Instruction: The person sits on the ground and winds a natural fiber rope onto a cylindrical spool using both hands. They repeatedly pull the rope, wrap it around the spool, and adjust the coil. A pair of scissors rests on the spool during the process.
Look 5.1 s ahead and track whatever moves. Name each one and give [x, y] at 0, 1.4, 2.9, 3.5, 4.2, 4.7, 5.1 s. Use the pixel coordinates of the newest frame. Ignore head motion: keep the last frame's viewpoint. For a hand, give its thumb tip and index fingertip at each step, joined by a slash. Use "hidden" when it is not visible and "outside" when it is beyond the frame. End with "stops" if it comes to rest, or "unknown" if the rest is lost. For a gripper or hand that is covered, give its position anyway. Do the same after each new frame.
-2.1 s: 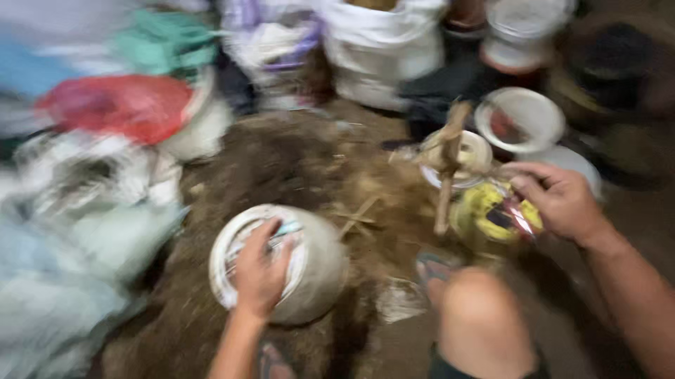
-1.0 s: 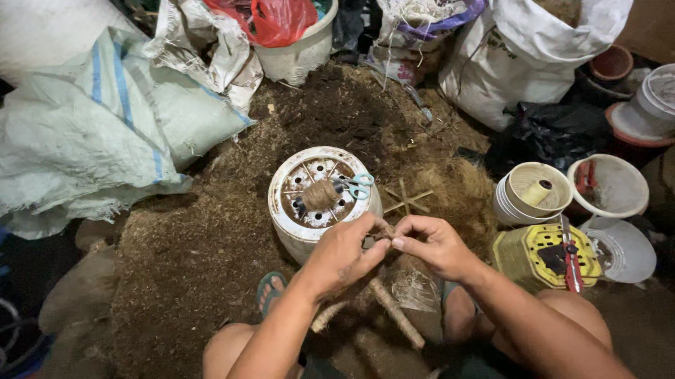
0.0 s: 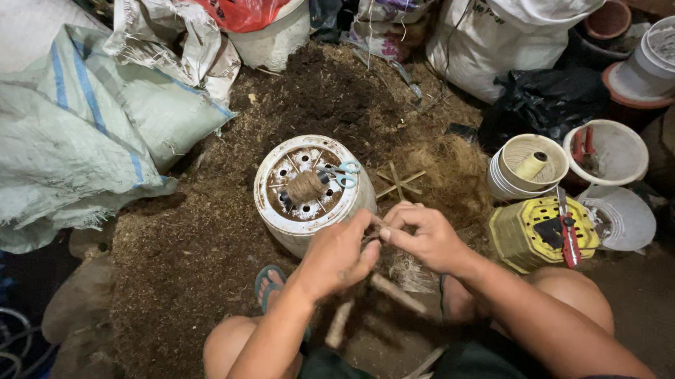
wooden cross frame of tied sticks: [366, 276] [362, 220] [388, 229] [396, 240] [398, 233] [401, 241] [403, 233]
short piece of jute twine: hidden [387, 191] [387, 209] [382, 218] [357, 220] [353, 262] [374, 235]
left hand: [373, 242]/[369, 224] [355, 249]/[355, 236] [346, 220]/[344, 200] [382, 233]/[375, 228] [316, 206]/[320, 218] [346, 217]/[355, 217] [367, 248]/[365, 232]
right hand: [382, 235]/[387, 240] [416, 207]/[414, 203] [398, 198]/[409, 157] [395, 194]/[391, 174] [368, 230]/[367, 193] [377, 239]/[364, 192] [387, 242]/[366, 196]

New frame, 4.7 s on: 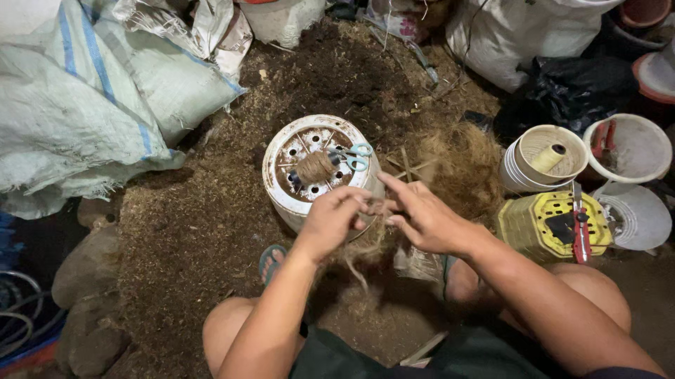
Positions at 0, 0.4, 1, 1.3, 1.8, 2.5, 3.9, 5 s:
wooden cross frame of tied sticks: [413, 226] [415, 219] [409, 225] [414, 212] [435, 200] [422, 210] [420, 248] [421, 200]
short piece of jute twine: [364, 244] [388, 219] [400, 233] [383, 223] [396, 209] [259, 159] hidden hidden
left hand: [359, 198]/[368, 199] [380, 231]/[379, 215] [390, 232]/[389, 243] [386, 229]/[374, 231] [395, 242]/[397, 241] [256, 179]/[270, 185] [368, 212]/[366, 215] outside
right hand: [390, 223]/[380, 174] [400, 227]/[382, 178] [408, 244]/[395, 239] [397, 229]/[387, 224] [413, 183]/[406, 175] [416, 171]/[408, 164] [404, 245]/[387, 227] unknown

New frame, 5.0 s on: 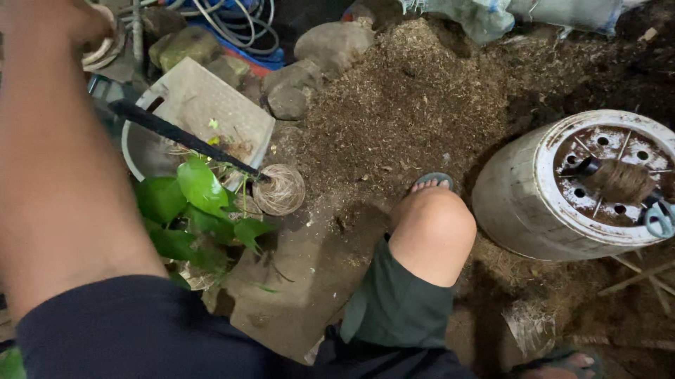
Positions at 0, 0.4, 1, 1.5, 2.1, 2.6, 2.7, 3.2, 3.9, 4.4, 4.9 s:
wooden cross frame of tied sticks: [672, 314] outside outside outside outside outside outside outside outside outside [609, 340]
left hand: [96, 27]/[82, 13] outside outside outside [645, 288]/[637, 273] [640, 270]/[641, 261] [650, 275]/[655, 264] outside [672, 301]/[657, 282] outside [655, 292]/[662, 289]

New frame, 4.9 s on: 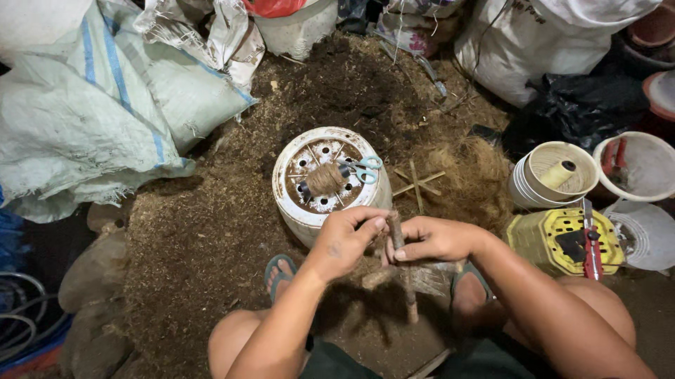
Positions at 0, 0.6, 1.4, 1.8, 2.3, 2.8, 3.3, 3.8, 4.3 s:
wooden cross frame of tied sticks: [403, 265] [408, 277] [412, 278] [406, 233] [426, 182] [418, 185] [405, 192] [410, 184] [380, 212]
left hand: [383, 222]/[389, 213] [381, 235]/[378, 225] [379, 223]/[380, 216] [384, 234]/[381, 219] [397, 244]/[387, 229] [393, 241]/[376, 233] [388, 239]/[371, 242] [379, 231]/[366, 219] [367, 223]/[369, 212]
right hand: [397, 259]/[388, 263] [395, 267]/[393, 272] [399, 267]/[395, 273] [391, 247]/[394, 234] [400, 217]/[392, 189] [395, 228]/[383, 193] [391, 230]/[375, 205] [419, 207]/[398, 179] [430, 200]/[430, 174]

